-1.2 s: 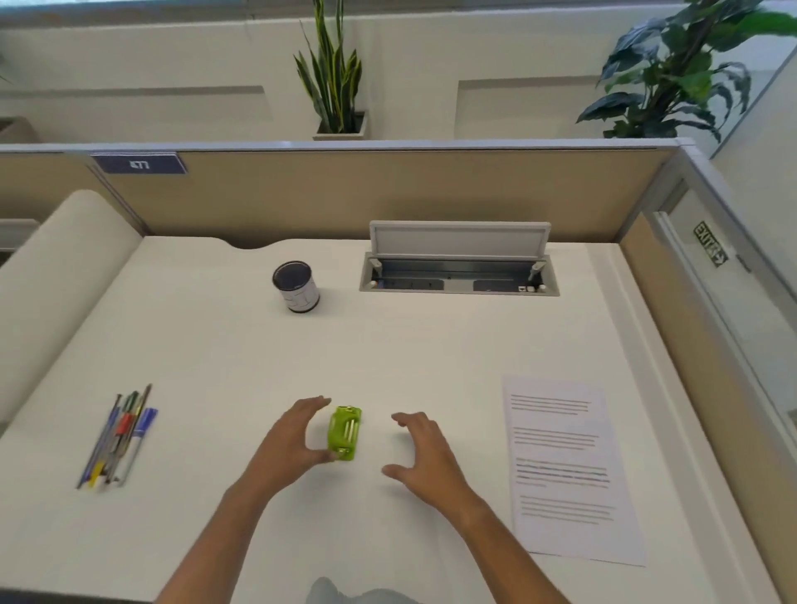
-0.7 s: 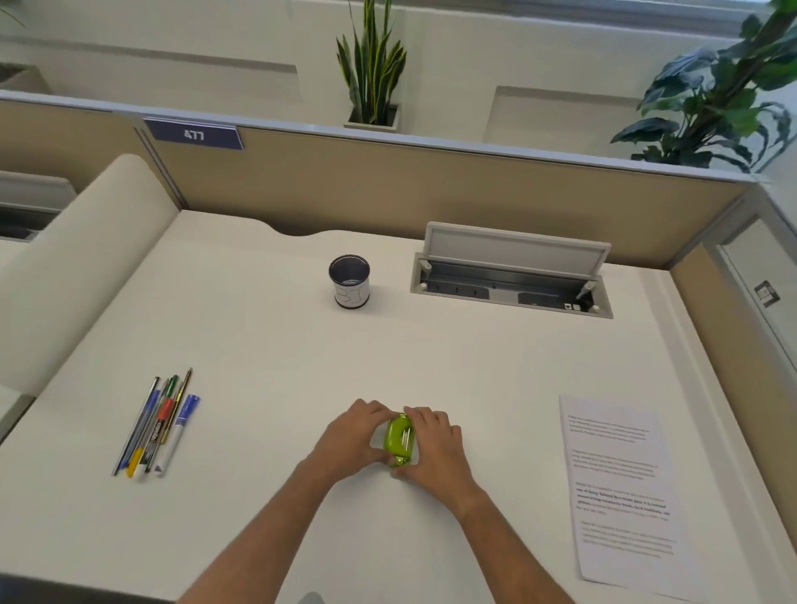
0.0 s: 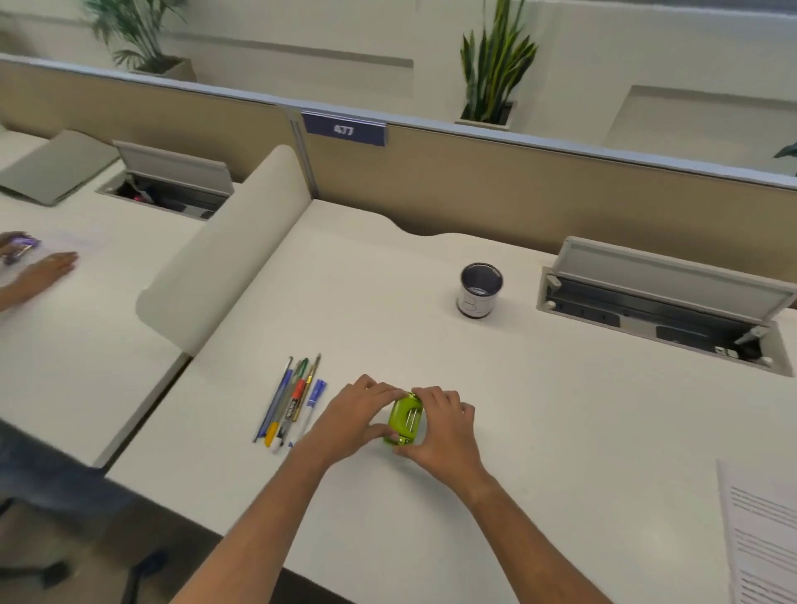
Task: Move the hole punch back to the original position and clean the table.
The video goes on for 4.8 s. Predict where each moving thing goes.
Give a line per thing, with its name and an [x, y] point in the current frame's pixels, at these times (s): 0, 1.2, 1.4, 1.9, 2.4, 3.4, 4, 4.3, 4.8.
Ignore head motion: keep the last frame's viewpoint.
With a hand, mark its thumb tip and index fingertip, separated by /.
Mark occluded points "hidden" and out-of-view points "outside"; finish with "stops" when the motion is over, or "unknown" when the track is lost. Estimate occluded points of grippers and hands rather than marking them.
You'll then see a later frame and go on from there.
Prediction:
green hole punch: [405, 420] [362, 412] stops
tiny white paper scrap: hidden hidden [532, 457] [532, 457] [532, 457] [532, 457] [525, 429] [524, 430] hidden
left hand: [397, 431]/[405, 392] [424, 454]/[429, 386] [485, 468]/[483, 406] [484, 411]/[471, 375] [481, 399]/[470, 366] [478, 397]/[470, 365] [478, 397]/[470, 366] [478, 400]/[469, 367] [478, 395]/[460, 357]
right hand: [386, 446]/[409, 397] [470, 483]/[506, 434] [518, 497]/[558, 451] [519, 454]/[544, 423] [529, 458]/[550, 445] [533, 454]/[539, 443] [524, 439]/[526, 441] [531, 439]/[527, 443] [514, 391]/[511, 395]

